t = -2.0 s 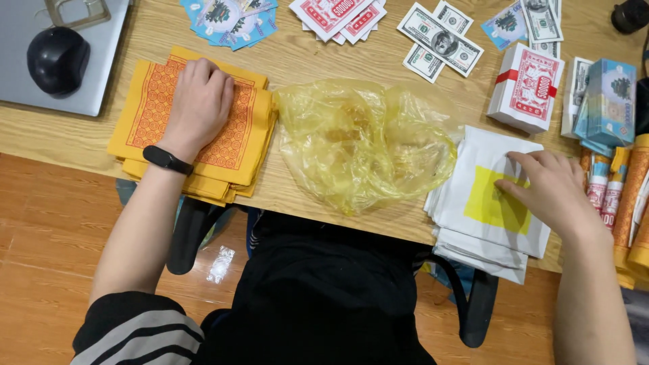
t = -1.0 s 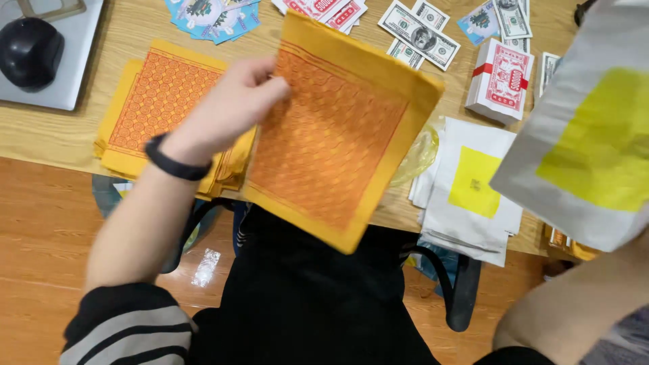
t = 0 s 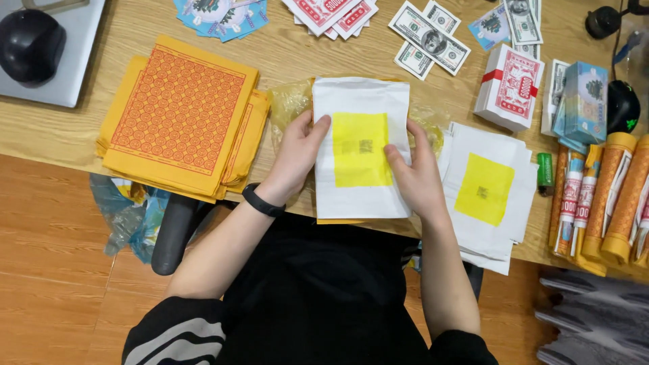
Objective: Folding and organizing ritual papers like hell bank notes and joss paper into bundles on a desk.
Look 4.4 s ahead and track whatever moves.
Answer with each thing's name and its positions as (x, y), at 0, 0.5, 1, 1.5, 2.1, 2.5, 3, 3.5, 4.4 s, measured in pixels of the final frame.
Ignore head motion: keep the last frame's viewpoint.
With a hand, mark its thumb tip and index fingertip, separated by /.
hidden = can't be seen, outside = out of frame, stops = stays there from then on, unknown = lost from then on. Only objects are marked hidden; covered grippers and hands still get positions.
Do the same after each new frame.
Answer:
orange patterned joss paper: (340, 221) (442, 145) (478, 169) (430, 208) (432, 257) (399, 172) (406, 167) (393, 174) (324, 133)
white joss paper with yellow square: (362, 149) (413, 182) (458, 212) (428, 233) (494, 263) (429, 179) hidden hidden (361, 153)
left hand: (326, 116)/(334, 114) (385, 164)/(398, 150) (378, 210)/(387, 180) (359, 198)/(391, 192) (426, 242)/(440, 231) (403, 155)/(395, 142) (408, 180)/(399, 142) (400, 182)/(397, 180) (328, 134)/(330, 119)
right hand: (392, 147)/(408, 117) (436, 175)/(458, 92) (523, 201)/(505, 179) (484, 222)/(473, 202) (494, 214)/(454, 215) (517, 131)/(473, 88) (429, 141)/(459, 99) (399, 155)/(433, 110) (410, 30)/(398, 20)

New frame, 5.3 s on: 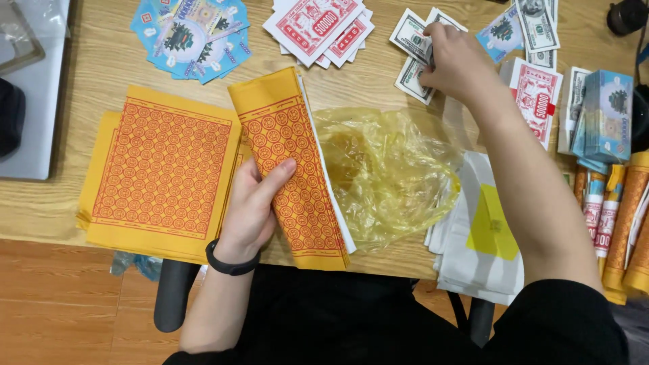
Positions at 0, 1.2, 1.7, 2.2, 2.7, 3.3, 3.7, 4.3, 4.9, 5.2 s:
orange patterned joss paper: (291, 170) (407, 225) (415, 205) (456, 209) (434, 217) (471, 178) (461, 181) (356, 153) (270, 155) (264, 150)
white joss paper with yellow square: (327, 172) hidden hidden hidden hidden hidden hidden hidden (329, 191) (320, 182)
imitation hundred-dollar note: (421, 43) (410, 220) (417, 210) (463, 213) (444, 220) (474, 193) (477, 178) (363, 169) (278, 162) (269, 154)
blue imitation banknote: (191, 32) (191, 32) (191, 32) (198, 20) (208, 8) (376, 95) (458, 160) hidden hidden hidden
red and white hell bank note: (315, 19) (315, 19) (315, 19) (315, 19) (315, 19) (315, 19) (315, 19) (315, 19) (306, 22) (301, 4)
left hand: (291, 163)/(294, 149) (414, 193)/(423, 184) (416, 210)/(415, 168) (195, 13)/(191, 19) (192, 20)/(184, 13) (335, 100)/(331, 116) (433, 210)/(452, 199) (353, 196)/(341, 169) (278, 177)/(270, 148) (268, 169)/(262, 145)
right hand: (428, 73)/(427, 38) (444, 252)/(423, 236) (427, 221)/(434, 191) (469, 227)/(472, 203) (451, 231)/(453, 206) (469, 208)/(470, 181) (457, 190)/(459, 164) (441, 151)/(447, 119) (345, 34)/(316, 8) (334, 7)/(331, 9)

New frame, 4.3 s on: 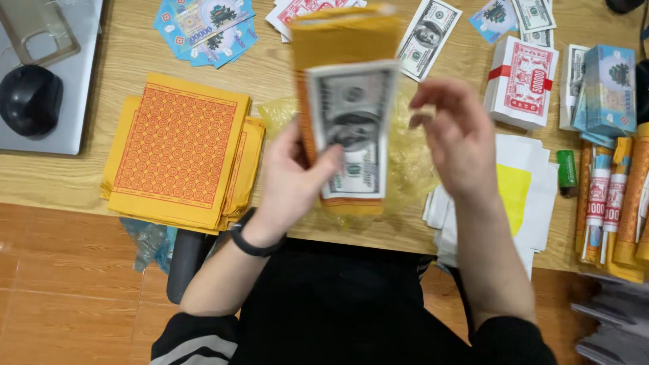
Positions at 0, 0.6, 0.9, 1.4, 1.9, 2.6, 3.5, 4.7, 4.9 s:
orange patterned joss paper: (343, 109) (269, 121) (263, 118) (297, 113) (344, 142) (353, 139) (240, 126) (396, 215) (391, 217)
white joss paper with yellow square: hidden (323, 154) (315, 147) hidden hidden hidden hidden (415, 167) (415, 164)
imitation hundred-dollar note: (353, 130) (276, 128) (267, 122) (301, 109) (349, 108) (364, 109) (221, 102) (399, 211) (397, 208)
red and white hell bank note: (299, 12) (305, 11) outside (364, 84) (379, 152) (371, 153) (262, 148) (401, 241) (395, 246)
yellow plastic bag: (396, 162) (396, 162) (396, 162) (396, 162) (396, 162) (396, 162) (346, 150) (354, 141) (354, 141)
left hand: (341, 150)/(330, 127) (276, 140)/(270, 117) (267, 134)/(262, 114) (293, 125)/(295, 102) (334, 129)/(348, 114) (351, 142)/(354, 129) (226, 140)/(239, 113) (393, 218)/(390, 212) (395, 217)/(391, 213)
right hand: (423, 106)/(428, 76) (344, 24)/(316, 1) outside (402, 73)/(369, 12) (399, 138)/(360, 134) (391, 145)/(400, 119) (402, 154)/(406, 161) (392, 208)/(396, 188) (409, 208)/(403, 212)

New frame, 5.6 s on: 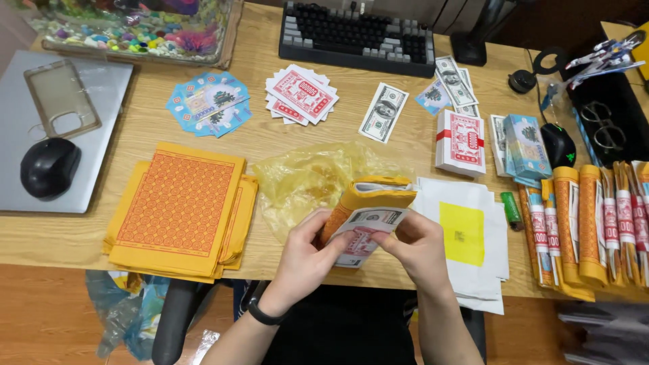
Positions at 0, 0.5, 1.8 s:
orange patterned joss paper: (360, 211) (347, 196) (385, 191)
white joss paper with yellow square: (383, 188) (347, 186) hidden
imitation hundred-dollar note: (373, 219) (352, 213) (409, 179)
red and white hell bank note: (360, 241) (352, 219) (385, 214)
left hand: (354, 234)/(353, 218) (363, 238)/(351, 225) (338, 214)/(333, 183)
right hand: (372, 236)/(377, 215) (372, 223)/(381, 199) (402, 191)/(412, 169)

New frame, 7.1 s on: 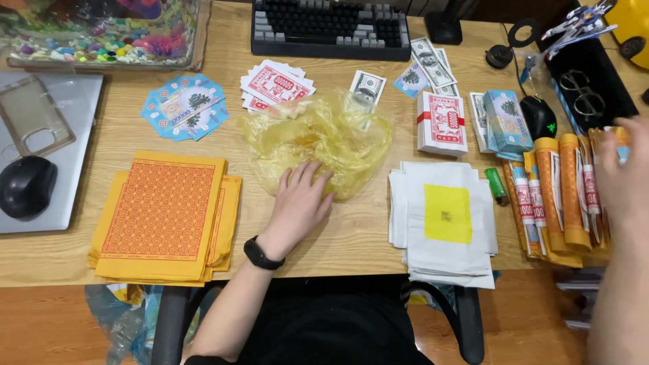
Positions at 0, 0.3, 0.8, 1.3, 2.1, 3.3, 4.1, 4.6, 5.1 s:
white joss paper with yellow square: (447, 214) (447, 214) (447, 214) (442, 213) (432, 204) (442, 215) (440, 219) (435, 220) (433, 220)
orange patterned joss paper: (162, 213) (162, 213) (162, 213) (162, 213) (162, 213) (154, 216) (148, 219) stops
left hand: (330, 196)/(331, 174) (340, 201)/(343, 176) (404, 251)/(412, 230) (400, 251)/(410, 231) (400, 252)/(411, 230) (210, 221)/(186, 203) (179, 228)/(205, 198) (191, 216)/(217, 182) (201, 208)/(204, 193)

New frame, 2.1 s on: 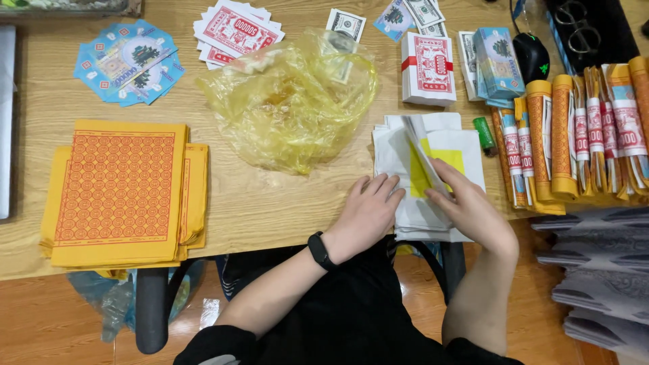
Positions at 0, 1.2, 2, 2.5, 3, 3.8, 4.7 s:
white joss paper with yellow square: (426, 162) (433, 171) (431, 175) (426, 178) (425, 177) (448, 163) (290, 182)
orange patterned joss paper: (120, 191) (115, 196) (106, 201) (108, 201) (107, 199) (91, 200) (253, 228)
left hand: (392, 214)/(402, 190) (183, 195)/(152, 178) (146, 208)/(171, 171) (159, 192)/(185, 152) (171, 182)/(171, 165) (79, 221)/(65, 172) (236, 176)/(241, 164)
right hand: (432, 189)/(431, 158) (461, 176)/(462, 167) (458, 178)/(461, 175) (455, 181)/(462, 189) (454, 180)/(464, 192) (485, 171)/(484, 156) (325, 178)/(328, 147)

